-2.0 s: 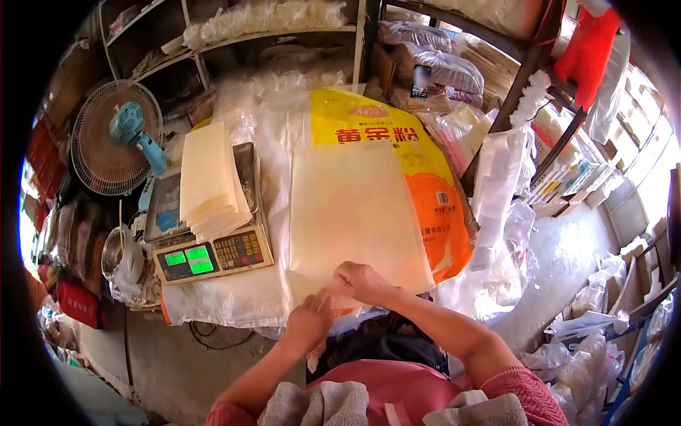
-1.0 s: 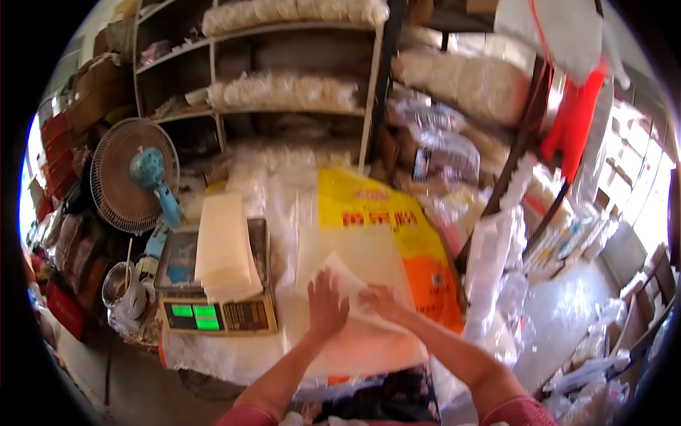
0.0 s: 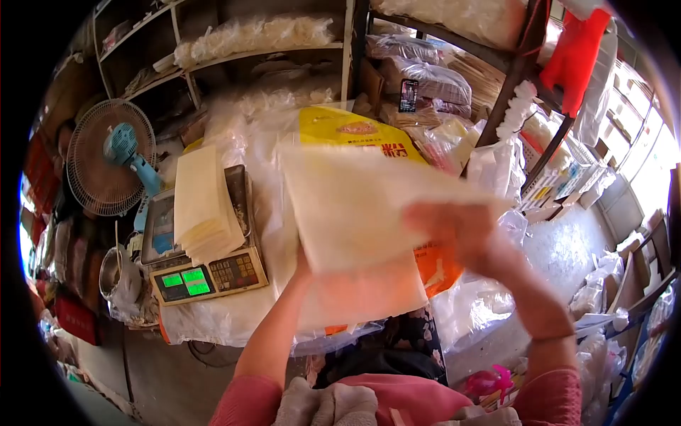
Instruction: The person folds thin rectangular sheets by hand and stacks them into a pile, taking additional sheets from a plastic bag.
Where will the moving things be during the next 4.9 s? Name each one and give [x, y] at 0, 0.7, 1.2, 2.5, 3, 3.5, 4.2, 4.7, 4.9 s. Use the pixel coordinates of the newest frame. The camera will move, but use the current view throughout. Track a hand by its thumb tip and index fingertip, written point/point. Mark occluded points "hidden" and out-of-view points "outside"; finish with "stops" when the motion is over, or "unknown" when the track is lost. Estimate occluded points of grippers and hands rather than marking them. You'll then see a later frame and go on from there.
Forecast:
thin cream rectangular sheet: [367, 208] [348, 253] [344, 232] [341, 194] [343, 247] stops
left hand: [331, 238]/[313, 221] [295, 296]/[298, 294] [309, 264]/[295, 243] [319, 275]/[289, 237] [313, 281]/[308, 265] [334, 288]/[323, 257] [306, 246]/[294, 238] unknown
right hand: [438, 237]/[410, 216] [434, 283]/[416, 273] [397, 239]/[404, 240] [383, 258]/[370, 231] [384, 268]/[382, 258] [368, 262]/[374, 225] [384, 241]/[396, 249] [367, 241]/[369, 216] [365, 247]/[366, 225]

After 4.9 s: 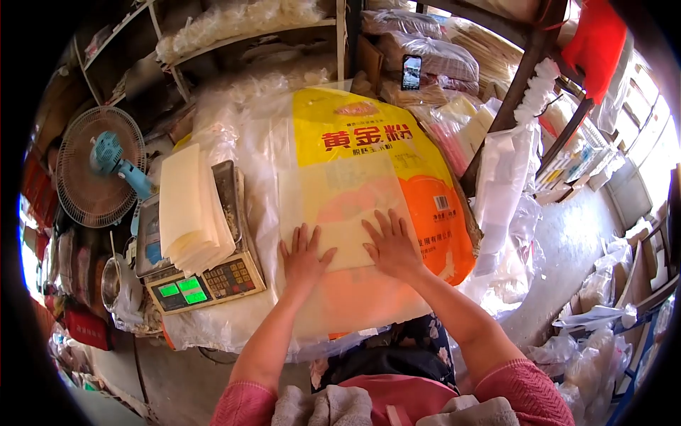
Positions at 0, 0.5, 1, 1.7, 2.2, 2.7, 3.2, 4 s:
thin cream rectangular sheet: [343, 243] [316, 235] [187, 194] [180, 194] stops
thin cream rectangular sheet: [346, 208] [346, 208] [346, 208] [346, 208] [346, 208] [346, 208] [346, 208] [350, 237]
pink spray bottle: [491, 374] [491, 374] [491, 374] [491, 374] [495, 373] [501, 372] [508, 371] [508, 326]
left hand: [332, 252]/[315, 228] [312, 270]/[298, 235] [169, 214]/[166, 201] [424, 234]/[391, 87] unknown
right hand: [368, 245]/[368, 220] [356, 282]/[361, 259] [493, 289]/[493, 279] [495, 377]/[493, 378] [515, 343]/[503, 346] [515, 331]/[504, 333] [528, 354]/[520, 351] [556, 258]/[546, 288]

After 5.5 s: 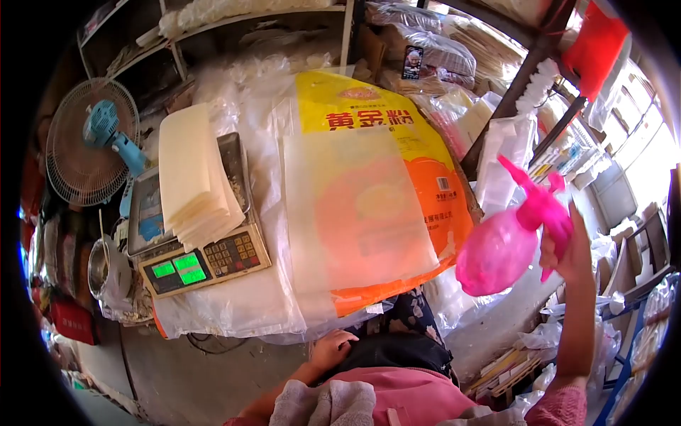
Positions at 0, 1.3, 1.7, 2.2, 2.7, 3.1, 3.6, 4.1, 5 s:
thin cream rectangular sheet: [356, 208] [356, 208] [356, 208] [362, 206] [371, 208] [375, 217] [370, 232] [358, 211] [362, 212]
pink spray bottle: [508, 240] [489, 372] [474, 371] stops
left hand: [348, 344]/[355, 339] [543, 381]/[559, 375] outside [345, 292]/[348, 272] [333, 292]/[339, 289] [319, 298]/[325, 274] [314, 275]/[315, 262] [306, 238]/[293, 218] [353, 262]/[340, 230]
right hand: [572, 199]/[551, 230] [486, 373]/[477, 374] [462, 349]/[459, 349] [459, 283]/[456, 274] [454, 240]/[445, 220] [441, 256]/[431, 245] [451, 256]/[445, 245] [417, 205]/[418, 199] [388, 228]/[390, 204]

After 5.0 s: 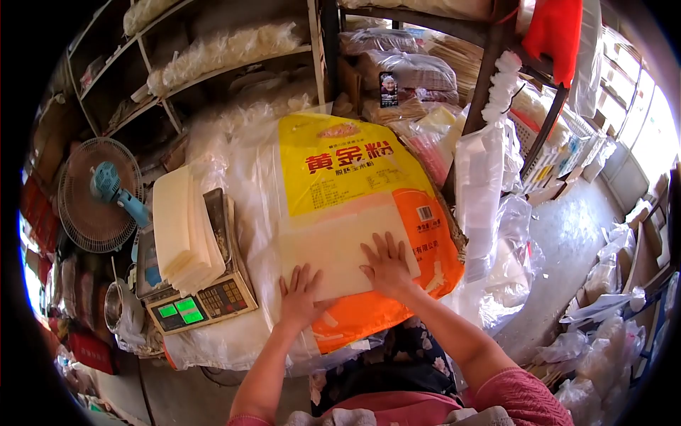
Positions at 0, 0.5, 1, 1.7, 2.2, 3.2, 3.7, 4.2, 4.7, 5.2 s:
thin cream rectangular sheet: [346, 251] [345, 246] [326, 270] [339, 258] [337, 257] [338, 257] [327, 258] [307, 272] stops
left hand: [332, 301]/[318, 272] [297, 297]/[297, 283] [285, 293]/[266, 271] [310, 290]/[285, 267] [331, 303]/[320, 273] [328, 267]/[311, 249] [305, 280]/[288, 271] [314, 303]/[303, 287] stops
right hand: [363, 267]/[364, 243] [349, 280]/[350, 250] [369, 300]/[359, 285] [375, 272]/[379, 265] [374, 294]/[363, 256] [360, 257]/[361, 235] [357, 265]/[365, 251] [369, 248]/[371, 228] unknown

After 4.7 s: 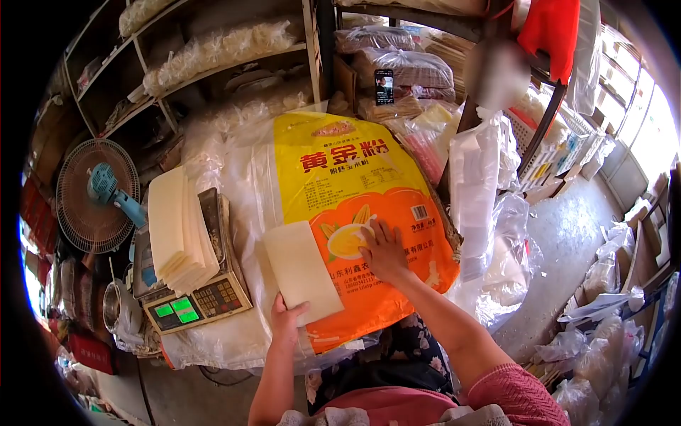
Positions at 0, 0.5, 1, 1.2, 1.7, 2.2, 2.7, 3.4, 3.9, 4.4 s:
thin cream rectangular sheet: [302, 273] [302, 273] [301, 273] [299, 269] [155, 210] [159, 214] stops
left hand: [307, 304]/[297, 287] [308, 305]/[296, 287] [308, 305]/[296, 286] [302, 306]/[289, 281] [145, 238]/[134, 215] [144, 244]/[130, 228] [288, 276]/[284, 253] [299, 277]/[290, 262] stops

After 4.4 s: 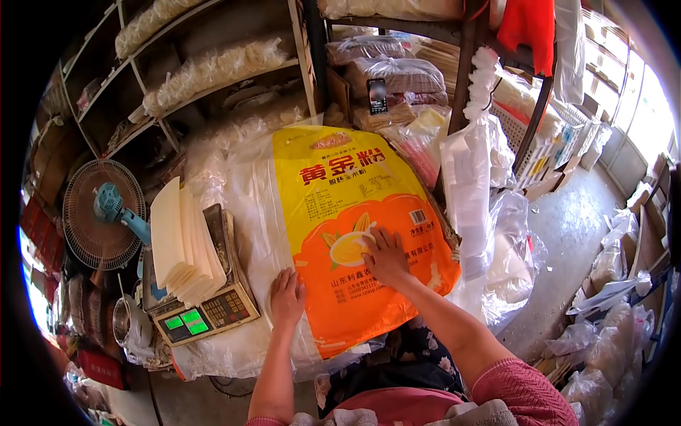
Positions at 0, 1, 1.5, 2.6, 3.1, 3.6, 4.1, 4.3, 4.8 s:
clear plastic bag of sheets: [504, 275] [504, 275] [504, 275] [504, 275] [504, 275] [504, 275] [490, 284] [487, 285] [493, 279]
right hand: [366, 254]/[367, 235] [366, 254]/[367, 236] [366, 254]/[367, 236] [366, 254]/[368, 236] [369, 260]/[364, 247] [498, 276]/[495, 272] [447, 366]/[449, 368] [451, 357]/[450, 356] [447, 333]/[445, 334]

